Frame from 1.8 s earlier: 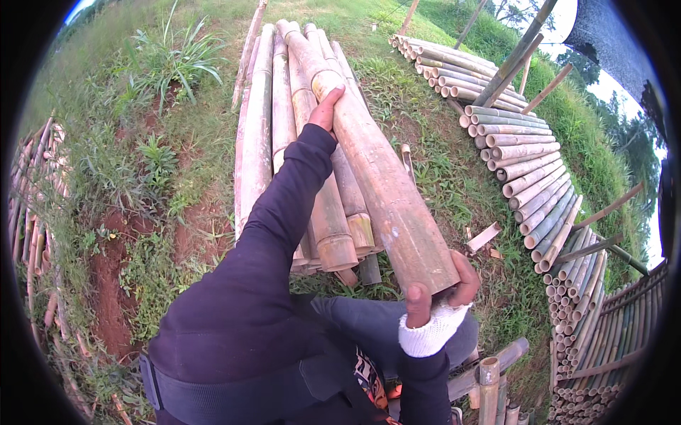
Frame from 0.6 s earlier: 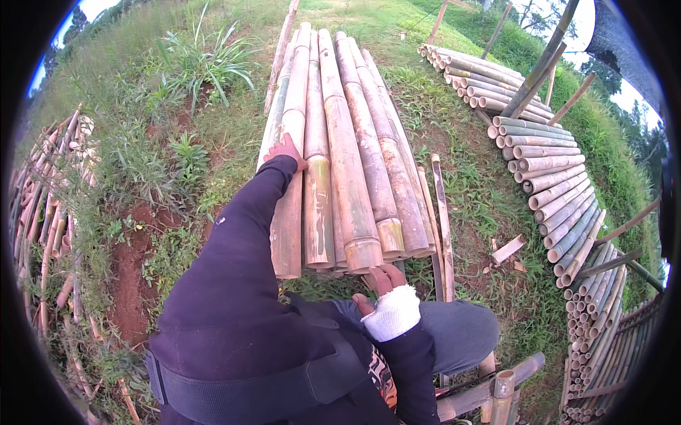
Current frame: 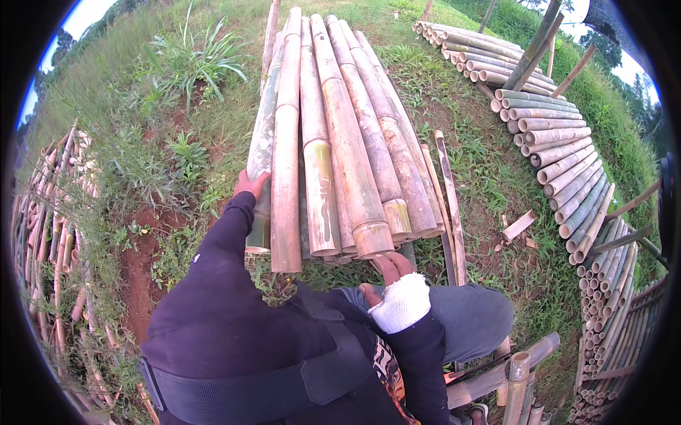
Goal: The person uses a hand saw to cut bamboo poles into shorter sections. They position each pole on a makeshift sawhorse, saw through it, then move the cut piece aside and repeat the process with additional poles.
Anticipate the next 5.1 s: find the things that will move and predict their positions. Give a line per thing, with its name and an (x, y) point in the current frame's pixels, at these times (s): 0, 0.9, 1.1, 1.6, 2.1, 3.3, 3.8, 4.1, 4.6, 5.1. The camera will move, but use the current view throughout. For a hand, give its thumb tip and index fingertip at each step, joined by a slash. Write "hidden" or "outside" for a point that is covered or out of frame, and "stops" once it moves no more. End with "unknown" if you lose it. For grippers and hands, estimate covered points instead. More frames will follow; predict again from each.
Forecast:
long bamboo pole: (515, 395) (515, 395) (515, 395) (515, 395) (515, 395) (548, 380) (514, 353) (501, 322) (497, 299) (487, 306)
hand saw with orange handle: (468, 371) (468, 371) (468, 371) (463, 370) (486, 386) outside stops
thin bamboo measuring strip: hidden hidden hidden (459, 296) (459, 296) (459, 296) (459, 296) (459, 296) (459, 296) (453, 239)
left hand: (266, 173)/(242, 173) (274, 174)/(267, 184) (260, 152)/(253, 159) (391, 123)/(386, 120) (540, 336)/(545, 333) (480, 76)/(479, 51) (511, 160)/(508, 168) (495, 157)/(487, 164) (487, 185)/(476, 188) (440, 294)/(451, 281)
right hand: (368, 287)/(382, 257) (365, 291)/(380, 261) (397, 314)/(413, 303) (429, 369)/(435, 377) (428, 407)/(451, 411) (535, 416)/(539, 400) (496, 422)/(490, 404) (519, 390)/(514, 378) (525, 363)/(510, 359) (437, 348)/(446, 351)

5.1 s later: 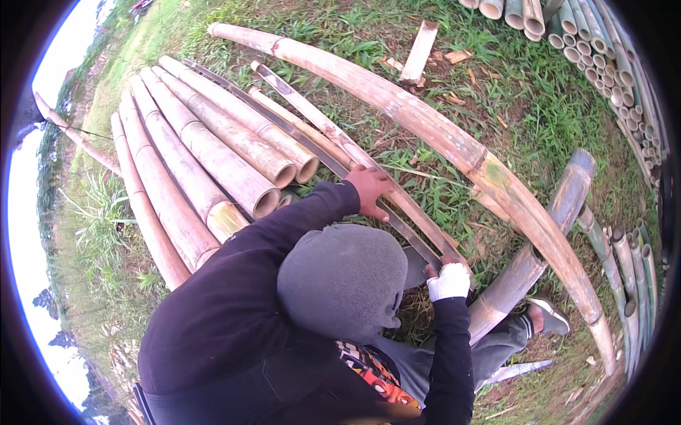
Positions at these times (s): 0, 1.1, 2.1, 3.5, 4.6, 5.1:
long bamboo pole: (473, 159) (473, 159) (473, 159) (519, 197) (497, 177) (501, 183)
hand saw with orange handle: (513, 371) hidden (525, 370) (538, 380) (488, 310) (487, 310)
thin bamboo measuring strip: (325, 159) (418, 148) (464, 143) (484, 158) (450, 139) (452, 141)
left hand: (384, 211)/(388, 185) (451, 192)/(446, 175) (474, 166)/(481, 147) (469, 153)/(471, 140) (475, 158)/(476, 143) (476, 159)/(478, 142)
right hand: (429, 269)/(445, 263) (512, 262)/(521, 252) (505, 361)/(503, 366) (464, 384)/(486, 378) (429, 350)/(458, 341) (430, 351)/(458, 342)

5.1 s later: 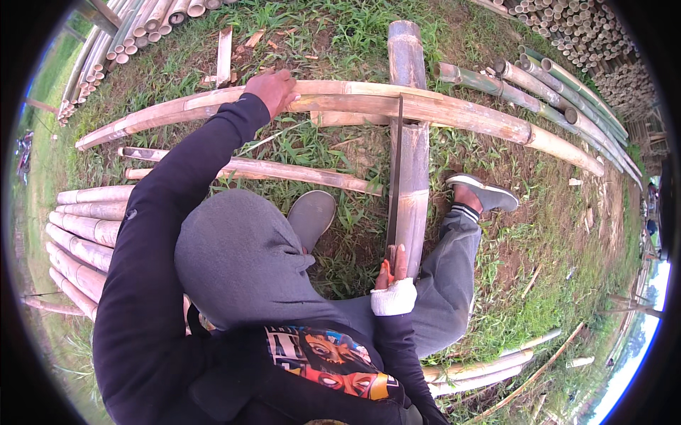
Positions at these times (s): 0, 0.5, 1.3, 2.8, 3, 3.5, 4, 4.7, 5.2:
long bamboo pole: (335, 99) (331, 96) (323, 104) (317, 104) (318, 104) (317, 104) (327, 106) (320, 103) (320, 103)
hand saw with orange handle: (395, 197) (481, 214) (430, 163) (395, 153) (396, 137) (398, 129) (395, 113) (397, 138) (396, 95)
thin bamboo measuring strip: (247, 93) (241, 153) (231, 174) stops
left hand: (295, 96)/(291, 84) (271, 153)/(271, 125) (250, 125)/(257, 90) (387, 96)/(368, 89) (386, 96)/(369, 89) (387, 97)/(369, 89) (363, 102)/(359, 79) (261, 124)/(263, 93) (261, 124)/(264, 93)
right hand: (389, 275)/(405, 247) (437, 281)/(469, 263) (403, 226)/(440, 211) (392, 217)/(414, 199) (394, 207)/(417, 190) (398, 193)/(414, 180) (391, 171)/(416, 158) (396, 206)/(406, 210) (399, 152)/(405, 158)

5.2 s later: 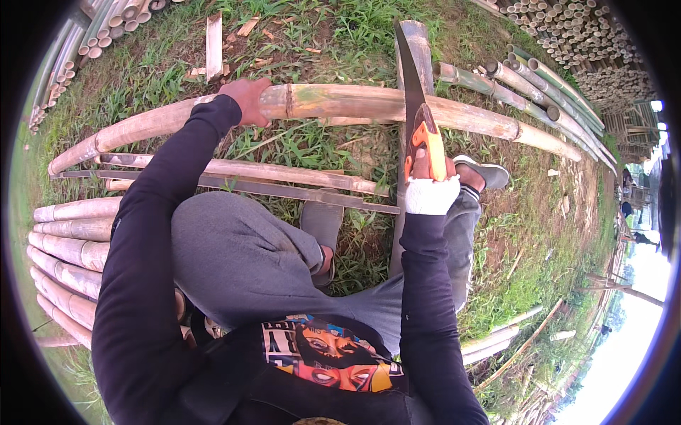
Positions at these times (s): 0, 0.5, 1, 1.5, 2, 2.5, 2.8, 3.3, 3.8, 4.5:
hand saw with orange handle: (417, 104) (415, 94) (416, 134) (418, 186) (417, 200) (419, 165) (416, 119) (415, 166) (417, 89) (414, 81)
right hand: (418, 160)/(422, 165) (420, 154)/(423, 159) (420, 198)/(424, 205) (416, 251)/(422, 258) (412, 273)/(419, 278) (420, 231)/(425, 237) (420, 179)/(424, 184) (418, 226)/(422, 232) (434, 128)/(437, 127) (427, 119)/(435, 121)

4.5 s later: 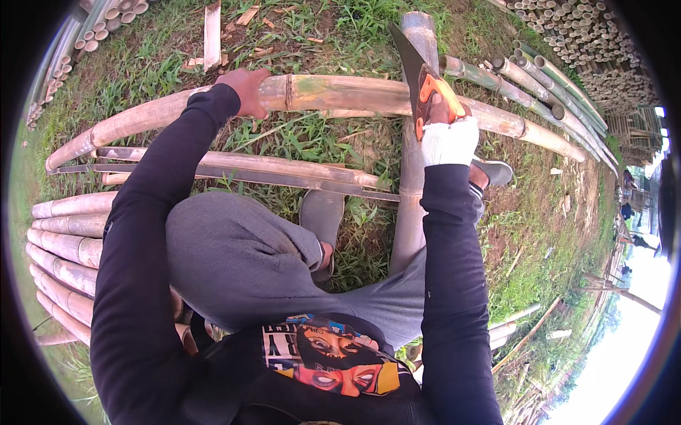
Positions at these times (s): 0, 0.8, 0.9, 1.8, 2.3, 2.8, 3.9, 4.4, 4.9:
hand saw with orange handle: (420, 74) (429, 203) (428, 197) (419, 86) (419, 87) (420, 118) (419, 179) (420, 201) (418, 168)
right hand: (433, 115)/(441, 116) (438, 273)/(445, 258) (435, 286)/(444, 269) (428, 132)/(434, 131) (431, 128)/(433, 127) (432, 174)/(437, 170) (426, 256)/(428, 248) (413, 279)/(420, 273) (422, 239)/(426, 234)

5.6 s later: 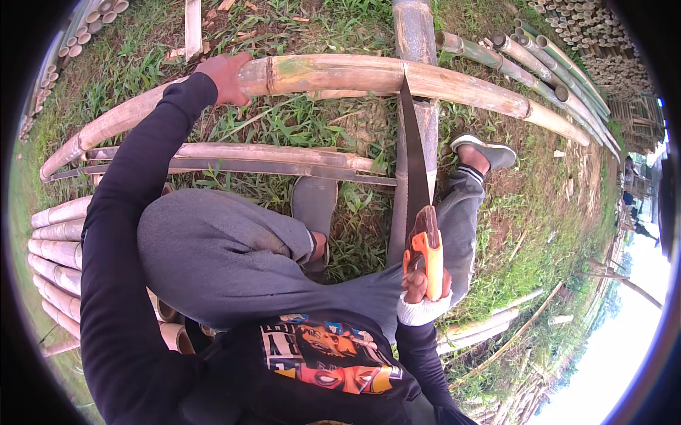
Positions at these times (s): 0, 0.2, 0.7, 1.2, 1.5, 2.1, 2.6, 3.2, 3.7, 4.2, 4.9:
hand saw with orange handle: (417, 186) (411, 84) (416, 151) (415, 186) (408, 62) (411, 74) (410, 75) (409, 77) (409, 124) (409, 180) (406, 102)
right hand: (412, 266)/(420, 260) (421, 135)/(428, 133) (424, 219)/(429, 211) (411, 265)/(417, 261) (413, 95)/(416, 98) (410, 120)/(414, 117) (413, 124)/(418, 128) (412, 129)/(415, 127) (409, 181)/(418, 180) (409, 247)/(415, 242) (406, 152)/(411, 155)

